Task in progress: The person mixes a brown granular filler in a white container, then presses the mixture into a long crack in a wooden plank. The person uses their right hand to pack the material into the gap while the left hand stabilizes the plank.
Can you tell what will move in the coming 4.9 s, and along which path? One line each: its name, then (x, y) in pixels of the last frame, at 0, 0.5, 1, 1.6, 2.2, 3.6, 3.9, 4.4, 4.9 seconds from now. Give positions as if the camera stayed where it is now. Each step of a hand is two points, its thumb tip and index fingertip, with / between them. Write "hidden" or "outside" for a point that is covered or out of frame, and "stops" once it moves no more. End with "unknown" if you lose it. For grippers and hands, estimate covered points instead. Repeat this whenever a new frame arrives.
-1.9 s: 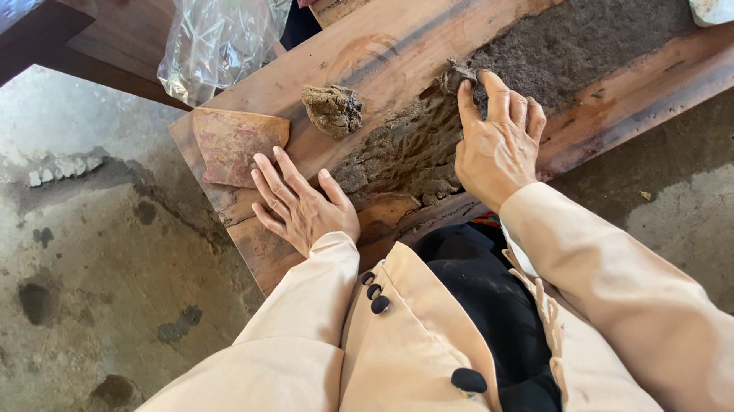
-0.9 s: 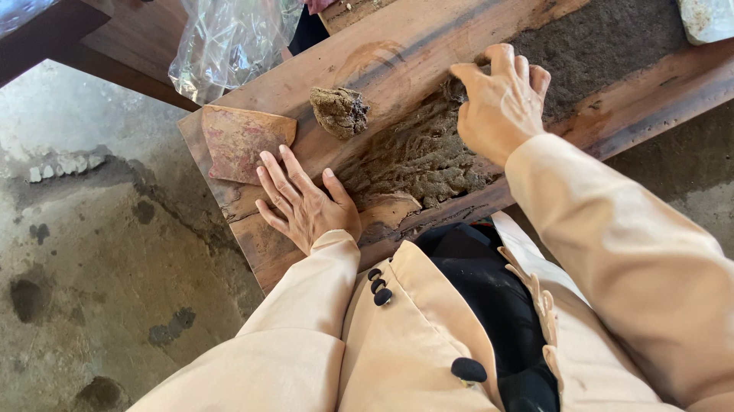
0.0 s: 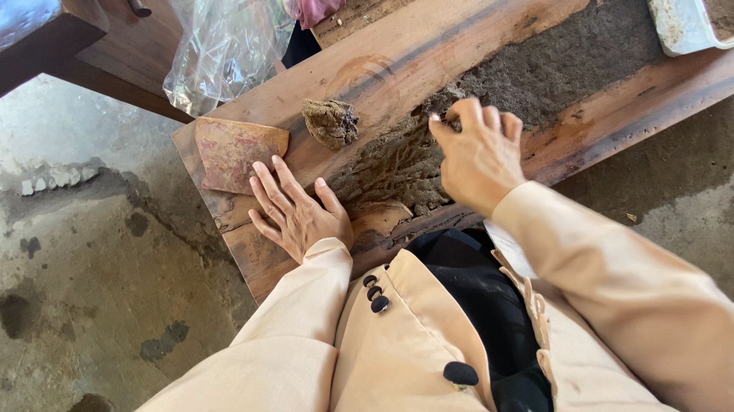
brown granular filler: (443, 105) (439, 104) (446, 105) (453, 88) (442, 98) (448, 108) (451, 108) (446, 109) (452, 99)
right hand: (459, 159)/(435, 122) (427, 159)/(425, 110) (441, 169)/(432, 118) (435, 143)/(430, 124) (438, 152)/(432, 107) (484, 144)/(457, 96) (484, 118)/(457, 91) (479, 122)/(453, 84) (463, 159)/(441, 109)

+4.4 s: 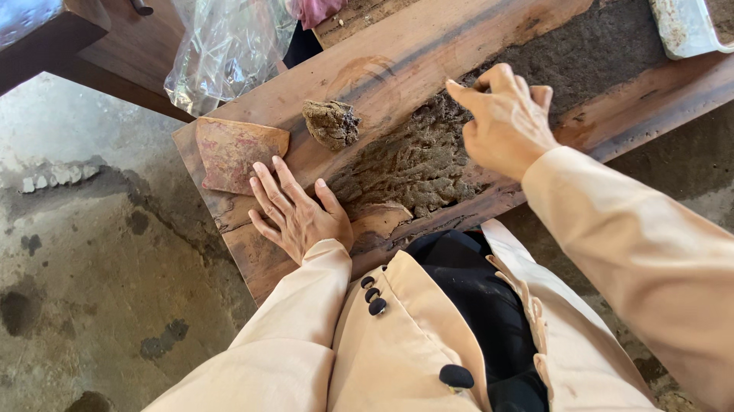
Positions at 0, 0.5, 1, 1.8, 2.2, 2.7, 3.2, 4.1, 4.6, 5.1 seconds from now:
right hand: (480, 124)/(454, 85) (464, 161)/(442, 110) (454, 155)/(435, 108) (466, 152)/(443, 107) (479, 163)/(457, 128) (487, 155)/(464, 112) (482, 143)/(456, 102) (487, 129)/(454, 96) (465, 120)/(454, 81) (453, 137)/(443, 95)

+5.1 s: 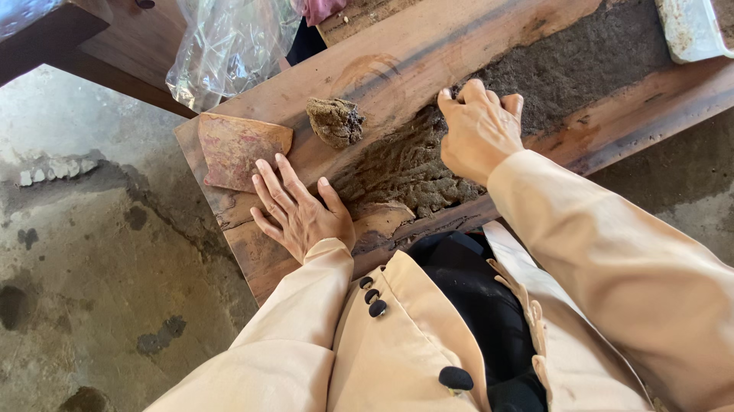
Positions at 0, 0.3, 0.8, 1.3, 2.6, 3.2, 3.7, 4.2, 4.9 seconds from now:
brown granular filler: (438, 112) (445, 110) (441, 105) (449, 94) (452, 95) (452, 94) (450, 92) (439, 111) (429, 116)
right hand: (456, 137)/(446, 95) (462, 123)/(445, 93) (442, 146)/(429, 116) (444, 147)/(444, 118) (452, 148)/(444, 100) (456, 147)/(443, 103) (430, 148)/(434, 96) (449, 139)/(448, 88) (443, 129)/(429, 84)

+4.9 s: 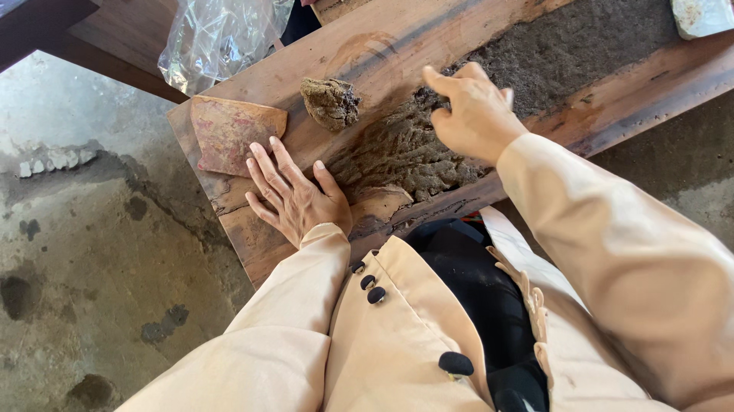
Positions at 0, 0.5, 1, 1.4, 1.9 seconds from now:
brown granular filler: (429, 101) (436, 96) (447, 93) (445, 79) (447, 80)
right hand: (442, 114)/(428, 68) (456, 139)/(445, 87) (456, 166)/(437, 113) (442, 128)/(427, 96) (450, 131)/(433, 87)

